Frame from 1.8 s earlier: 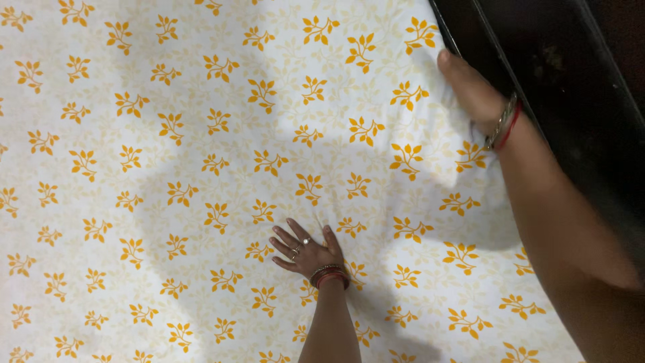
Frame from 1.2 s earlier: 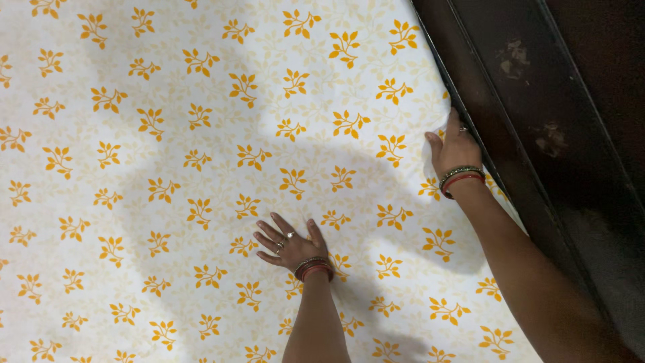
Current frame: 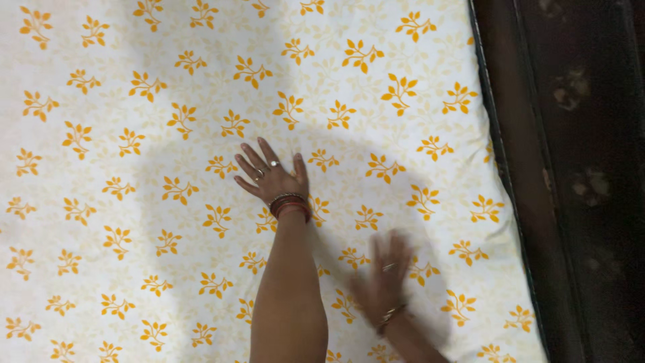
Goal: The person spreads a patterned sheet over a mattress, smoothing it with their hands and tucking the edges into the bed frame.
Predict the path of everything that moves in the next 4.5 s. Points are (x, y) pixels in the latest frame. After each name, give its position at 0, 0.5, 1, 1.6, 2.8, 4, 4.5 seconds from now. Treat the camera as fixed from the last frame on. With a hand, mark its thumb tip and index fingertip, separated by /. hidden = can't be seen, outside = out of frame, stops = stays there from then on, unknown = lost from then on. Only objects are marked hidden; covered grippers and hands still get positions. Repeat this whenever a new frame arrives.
left hand: (297, 155)/(257, 137) (283, 173)/(242, 148) outside outside outside outside outside
right hand: (349, 272)/(377, 236) (312, 283)/(328, 254) (310, 285)/(326, 256) (312, 290)/(328, 262) outside/(446, 359) outside outside

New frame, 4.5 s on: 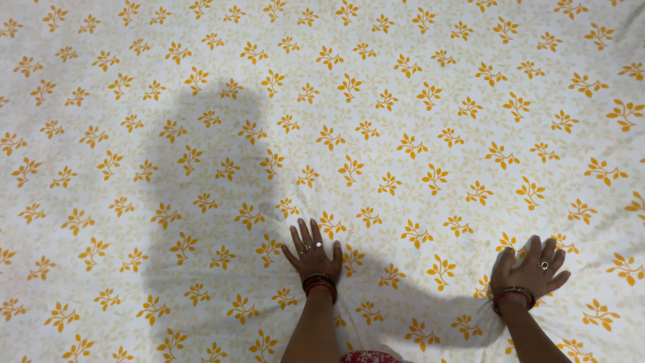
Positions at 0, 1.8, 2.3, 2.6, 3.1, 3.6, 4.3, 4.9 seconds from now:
white bedsheet with orange leaf print: (322, 171) (322, 171) (322, 171) (322, 171) (376, 216) (391, 282) (428, 259) (363, 291)
left hand: (336, 242)/(311, 219) (336, 244)/(311, 220) (334, 242)/(310, 219) (327, 260)/(300, 231) outside outside outside outside
right hand: (505, 250)/(534, 238) (538, 306)/(583, 281) unknown

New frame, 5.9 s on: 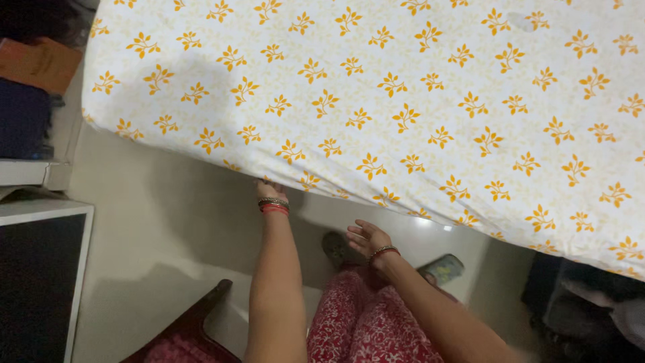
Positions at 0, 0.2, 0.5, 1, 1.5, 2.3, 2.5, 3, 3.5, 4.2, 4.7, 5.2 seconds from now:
white bedsheet with orange leaf print: (383, 106) (363, 113) (346, 102) (314, 101) (308, 91) (288, 98) (291, 98) (297, 96) (296, 87) (292, 67) (309, 62) (268, 36)
left hand: (258, 175)/(268, 172) (264, 173)/(270, 169) (277, 172)/(278, 163) (271, 176)/(285, 167) (226, 156)/(236, 150) (195, 146)/(207, 142) (196, 157)/(206, 157) (181, 150)/(184, 166) (151, 134)/(184, 127) (127, 121)/(152, 92) (134, 121)/(157, 123) (107, 118)/(138, 100)
right hand: (366, 224)/(357, 221) (369, 220)/(364, 215) (347, 202)/(345, 195) (347, 219)/(346, 211) (324, 198)/(319, 191) (312, 197)/(312, 187) (310, 207)/(305, 199) (310, 197)/(298, 199) (308, 183)/(293, 176) (292, 134)/(282, 117) (165, 143)/(174, 132) (145, 129)/(126, 104)

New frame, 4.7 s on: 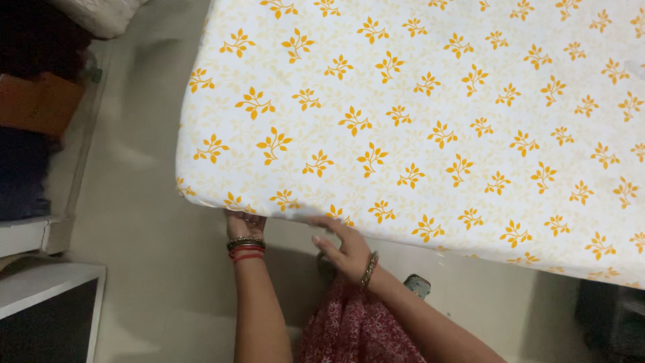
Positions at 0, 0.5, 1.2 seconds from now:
white bedsheet with orange leaf print: (423, 121) (416, 106) (494, 136)
left hand: (223, 201)/(237, 195) (205, 206)/(225, 175) (394, 218)/(368, 200)
right hand: (318, 242)/(315, 223) (265, 219)/(243, 193) (507, 235)/(523, 216)

